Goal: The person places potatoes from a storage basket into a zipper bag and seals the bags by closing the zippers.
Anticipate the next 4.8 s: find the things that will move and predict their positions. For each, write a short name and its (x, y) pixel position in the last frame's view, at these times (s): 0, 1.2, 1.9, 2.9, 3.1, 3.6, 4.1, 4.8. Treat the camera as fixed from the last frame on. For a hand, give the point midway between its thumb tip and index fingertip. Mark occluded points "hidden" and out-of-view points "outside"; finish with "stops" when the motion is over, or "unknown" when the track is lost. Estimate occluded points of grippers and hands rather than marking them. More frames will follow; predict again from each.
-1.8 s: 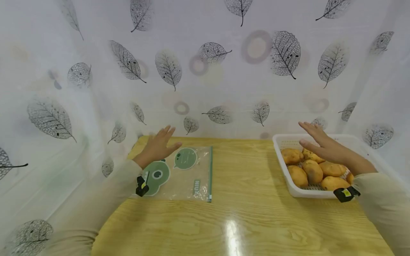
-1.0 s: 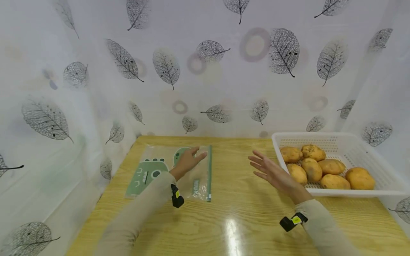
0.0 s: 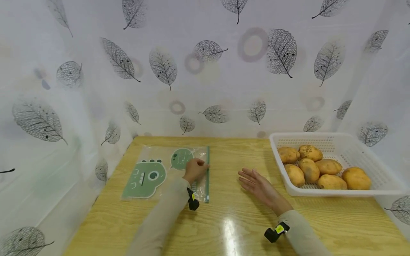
clear zipper bag with green dinosaur print: (167, 174) (168, 174) (166, 173) (170, 173) (171, 173) (172, 174) (173, 174) (182, 171)
left hand: (206, 165) (205, 165) (200, 163) (201, 162) (203, 162) (204, 163) (204, 162) (187, 152)
right hand: (248, 170) (251, 170) (242, 168) (215, 162) (211, 164) (208, 164) (208, 164) (216, 161)

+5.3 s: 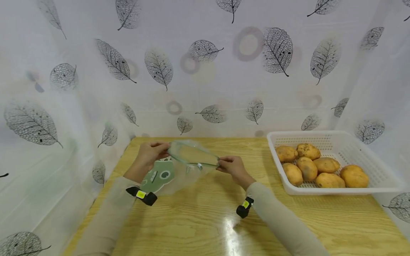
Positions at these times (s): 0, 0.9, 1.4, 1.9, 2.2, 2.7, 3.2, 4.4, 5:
left hand: (169, 145) (172, 143) (180, 149) (184, 149) stops
right hand: (218, 161) (222, 158) (219, 157) (216, 158) (216, 157) (222, 152) (246, 141) (294, 153) (289, 165)

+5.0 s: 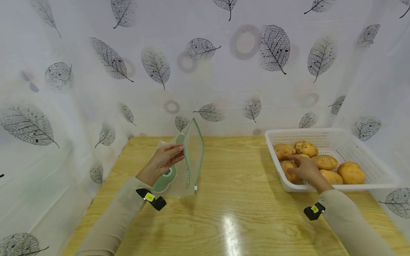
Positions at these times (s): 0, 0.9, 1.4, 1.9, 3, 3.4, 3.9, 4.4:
yellow oval potato: (290, 171) (290, 170) (292, 165) (293, 156) (239, 148) (217, 144) (203, 141) (202, 143)
right hand: (287, 163) (287, 165) (293, 158) (296, 150) (244, 142) (222, 138) (209, 136) (206, 138)

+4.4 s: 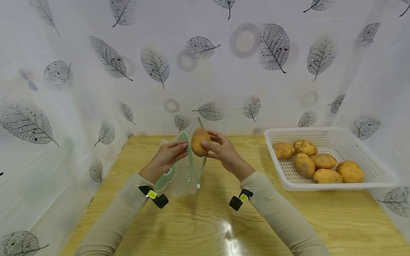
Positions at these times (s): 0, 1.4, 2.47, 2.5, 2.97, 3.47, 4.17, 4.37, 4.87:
yellow oval potato: (201, 142) (171, 170) (171, 170) (171, 170) (170, 170) (172, 170) stops
left hand: (185, 144) (181, 139) (181, 139) (181, 139) (178, 140) (179, 141) stops
right hand: (205, 137) (206, 144) (261, 131) (263, 130) (290, 137) (302, 146) (301, 158) stops

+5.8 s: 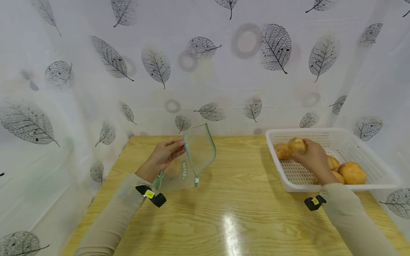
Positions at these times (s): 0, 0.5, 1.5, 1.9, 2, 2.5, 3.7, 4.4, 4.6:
brownish oval potato: (297, 149) (270, 141) (222, 142) (211, 146) (209, 146) (207, 150) hidden hidden hidden
right hand: (298, 147) (273, 136) (224, 139) (213, 143) (211, 143) (208, 146) (220, 144) (261, 138) (272, 141)

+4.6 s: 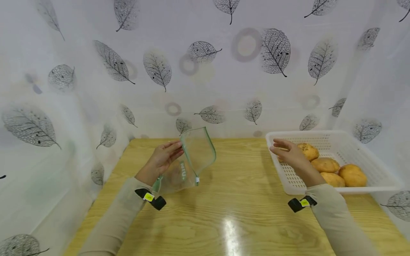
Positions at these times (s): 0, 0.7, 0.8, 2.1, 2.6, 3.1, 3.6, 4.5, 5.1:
long golden potato: (331, 181) (331, 181) (331, 181) (329, 179) (328, 178) (325, 176) (316, 167) (276, 148) (241, 145)
right hand: (272, 143) (312, 156) (317, 158) (321, 173) (321, 176) (318, 173) (310, 162) (271, 145) (242, 141)

